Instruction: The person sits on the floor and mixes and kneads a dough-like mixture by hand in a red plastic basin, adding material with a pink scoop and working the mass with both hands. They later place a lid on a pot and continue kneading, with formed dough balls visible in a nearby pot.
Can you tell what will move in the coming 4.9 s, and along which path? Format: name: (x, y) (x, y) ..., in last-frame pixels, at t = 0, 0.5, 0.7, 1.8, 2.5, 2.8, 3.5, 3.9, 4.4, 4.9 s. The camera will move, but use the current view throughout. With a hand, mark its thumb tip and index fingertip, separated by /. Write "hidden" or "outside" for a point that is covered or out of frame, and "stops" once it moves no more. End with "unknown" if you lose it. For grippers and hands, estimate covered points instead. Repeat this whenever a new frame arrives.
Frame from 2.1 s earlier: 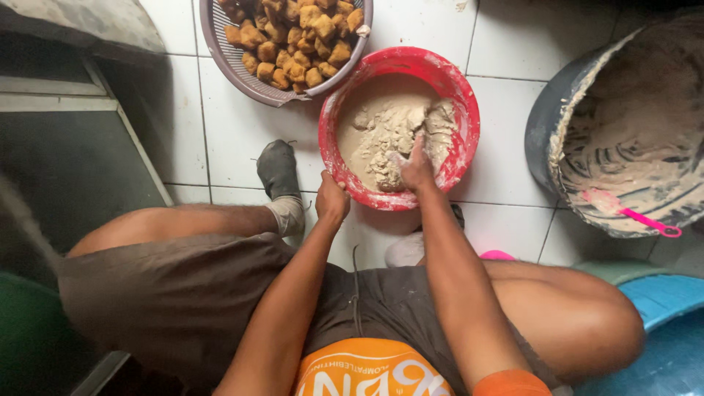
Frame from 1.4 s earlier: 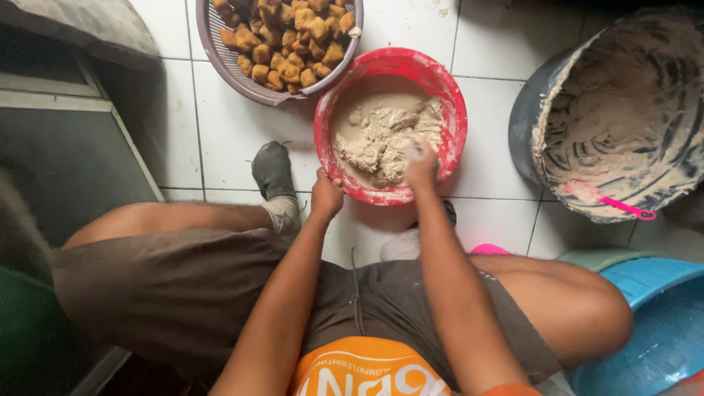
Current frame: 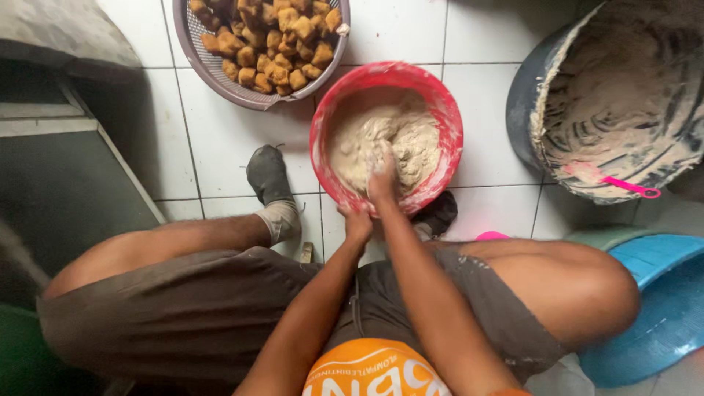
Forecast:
red plastic basin: (386, 140) (386, 139) (384, 132) (379, 125) (381, 129) (383, 125) (382, 122) (384, 138) (387, 154) (388, 144)
beige dough mass: (387, 146) (384, 149) (384, 142) (375, 140) (380, 143) (380, 138) (377, 133) (376, 145) (374, 164) (376, 155)
left hand: (364, 196)/(338, 196) (317, 130)/(307, 127) (317, 126)/(309, 130) (312, 123)/(303, 126) (315, 127)/(308, 132) (317, 125)/(308, 128) (314, 124)/(307, 129) (318, 158)/(313, 162) (308, 153)/(310, 156) (321, 138)/(316, 145)
right hand: (370, 147)/(385, 132) (432, 156)/(423, 150) (430, 149)/(421, 143) (391, 127)/(409, 125) (421, 150)/(413, 144) (422, 136)/(411, 127) (403, 115)/(395, 113) (370, 128)/(387, 129) (411, 181)/(417, 180) (427, 169)/(417, 167)

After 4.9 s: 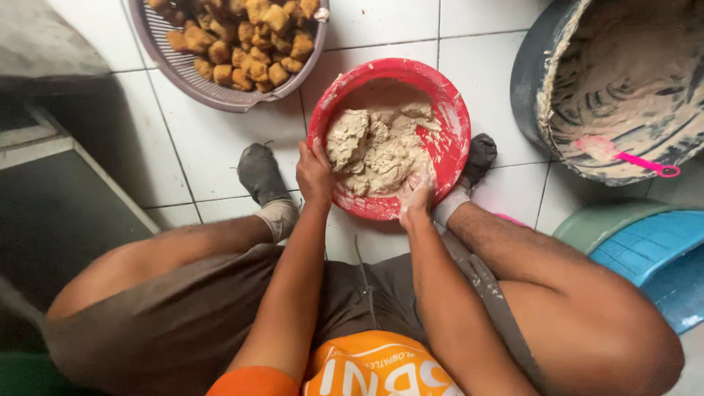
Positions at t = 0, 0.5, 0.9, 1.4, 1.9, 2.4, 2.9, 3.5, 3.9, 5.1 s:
red plastic basin: (388, 139) (390, 135) (388, 139) (389, 145) (389, 137) (370, 107) (372, 123) (375, 116) (380, 109) (374, 113)
beige dough mass: (376, 148) (375, 146) (372, 149) (376, 154) (372, 147) (358, 124) (363, 139) (366, 132) (365, 121) (353, 130)
left hand: (317, 139)/(313, 144) (317, 138)/(310, 147) (317, 143)/(309, 148) (316, 149)/(312, 150) (315, 141)/(310, 148) (303, 148)/(303, 154) (315, 173)/(312, 173) (299, 112)/(291, 113) (305, 113)/(295, 108) (298, 116)/(292, 122)
right hand: (431, 163)/(420, 157) (423, 150)/(409, 146) (414, 145)/(401, 135) (390, 142)/(381, 128) (404, 162)/(394, 155) (394, 127)/(392, 120) (392, 147)/(402, 135) (420, 107)/(413, 105) (419, 60)/(399, 62) (327, 149)/(346, 113)

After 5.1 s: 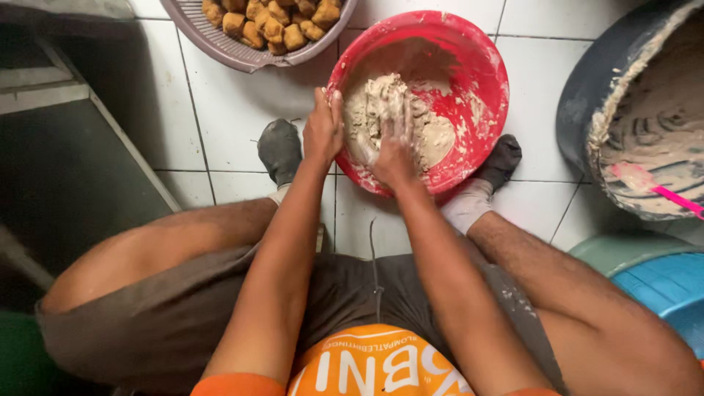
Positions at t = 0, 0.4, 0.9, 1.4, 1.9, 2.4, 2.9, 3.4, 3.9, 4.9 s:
red plastic basin: (418, 103) (415, 103) (406, 112) (405, 111) (403, 112) (400, 112) (399, 112) (400, 112) (398, 116) (400, 120)
left hand: (337, 95)/(328, 100) (333, 126)/(324, 125) (336, 152)/(322, 153) (335, 152)/(321, 153) (335, 151)/(321, 151) (335, 151)/(318, 149) (334, 151)/(318, 150) (335, 149)/(319, 150) (336, 146)/(316, 148) (337, 141)/(317, 142)
right hand: (362, 135)/(388, 99) (401, 178)/(399, 158) (406, 169)/(421, 158) (415, 168)/(425, 156) (412, 177)/(417, 158) (412, 177)/(415, 149) (394, 192)/(406, 161) (407, 156)/(407, 141) (455, 142)/(449, 132) (449, 100)/(441, 94)

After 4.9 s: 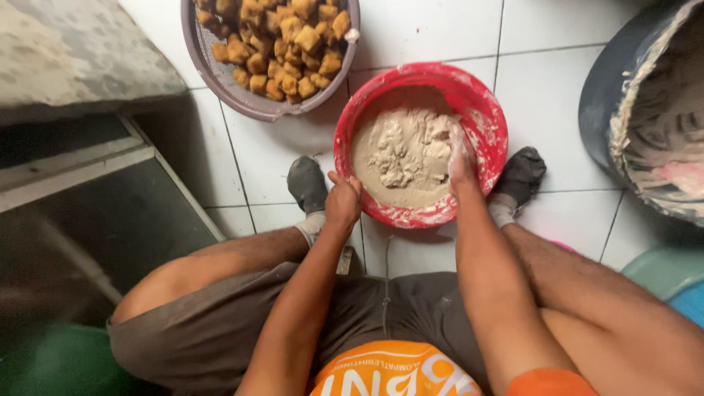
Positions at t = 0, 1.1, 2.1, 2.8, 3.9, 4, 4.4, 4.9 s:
gray domed pot lid: hidden hidden outside hidden outside outside (588, 55) outside
left hand: (355, 174)/(338, 176) (352, 179)/(341, 179) (461, 125)/(420, 88) (492, 84)/(490, 56) (448, 320)/(469, 288) (428, 313)/(444, 277) (399, 248)/(401, 228) (401, 224)/(396, 211)
right hand: (460, 124)/(454, 118) (409, 223)/(409, 195) outside unknown

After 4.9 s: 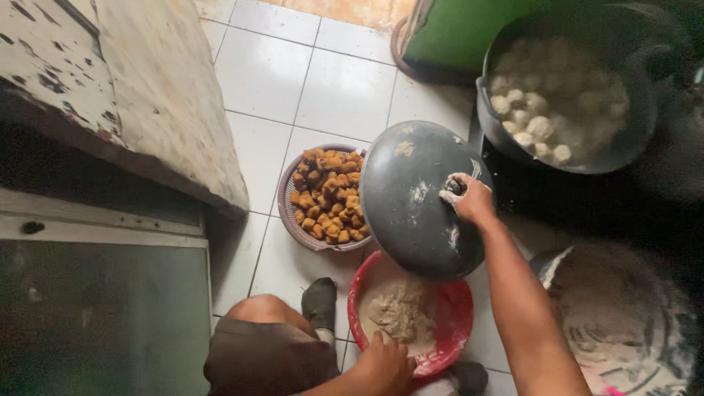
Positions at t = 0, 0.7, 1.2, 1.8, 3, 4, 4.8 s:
gray domed pot lid: (427, 198) (376, 134) (399, 149) (399, 175) stops
left hand: (405, 380)/(400, 367) (407, 327)/(412, 324) (402, 338)/(405, 328) outside/(406, 371) (370, 340)/(352, 325) (358, 338)/(342, 328) (358, 337)/(347, 331)
right hand: (441, 193)/(452, 177) (388, 131)/(396, 117) (401, 141)/(409, 125) (455, 343)/(476, 342) (461, 358)/(486, 346) outside outside/(572, 394)

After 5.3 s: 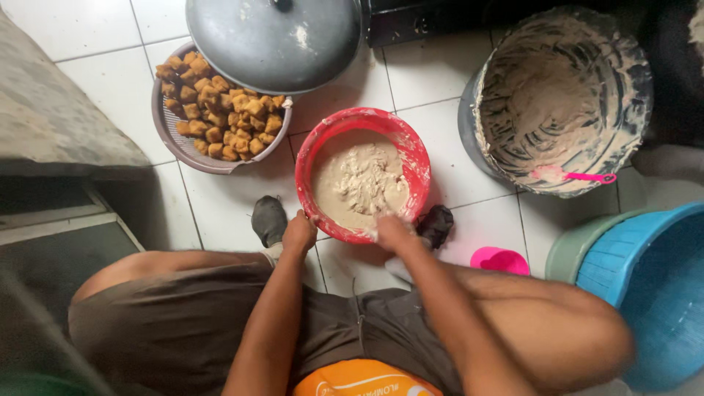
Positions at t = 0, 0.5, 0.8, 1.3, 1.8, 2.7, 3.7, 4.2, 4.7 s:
pink spatula: (572, 176) (572, 176) (572, 176) (572, 176) (580, 178) (562, 136) (401, 177) (382, 181) (346, 185)
left hand: (316, 215)/(305, 217) (317, 213)/(305, 214) (318, 214)/(306, 215) (318, 220)/(307, 221) (321, 222)/(310, 224) (326, 216)/(314, 220) (314, 202)/(296, 196) (316, 192)/(303, 188) (357, 193)/(371, 196)
right hand: (381, 230)/(381, 224) (392, 208)/(391, 199) (435, 174)/(432, 170) (591, 177)/(601, 170) (597, 173)/(623, 165) (601, 147)/(604, 143) (418, 189)/(421, 182) (402, 197)/(404, 193) (364, 219)/(368, 211)

